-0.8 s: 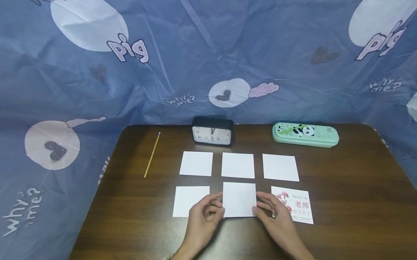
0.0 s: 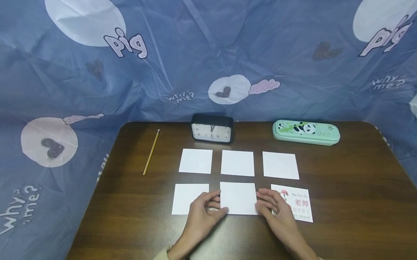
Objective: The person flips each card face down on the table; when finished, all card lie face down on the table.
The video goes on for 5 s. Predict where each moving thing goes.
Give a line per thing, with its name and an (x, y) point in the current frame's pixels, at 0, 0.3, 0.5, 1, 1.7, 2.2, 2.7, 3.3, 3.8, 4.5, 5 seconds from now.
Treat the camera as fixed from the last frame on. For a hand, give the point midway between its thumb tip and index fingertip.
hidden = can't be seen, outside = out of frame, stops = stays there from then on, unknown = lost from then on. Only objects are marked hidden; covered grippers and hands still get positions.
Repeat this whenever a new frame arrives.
left hand: (222, 196) (224, 197) (224, 198) (223, 201) (222, 202) (232, 199) (253, 199) (269, 201) (272, 202) (277, 203) (286, 201)
right hand: (253, 192) (255, 191) (255, 191) (253, 194) (257, 193) (274, 190) (301, 193) (309, 201) (306, 201) (311, 196) (295, 196)

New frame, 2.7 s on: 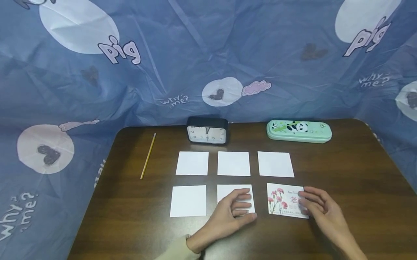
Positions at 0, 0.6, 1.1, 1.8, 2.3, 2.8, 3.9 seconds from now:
left hand: (249, 198) (265, 199) (267, 200) (272, 201) (281, 198) (278, 194) (260, 193)
right hand: (295, 190) (303, 198) (301, 198) (305, 193) (290, 194) (285, 191) (294, 190)

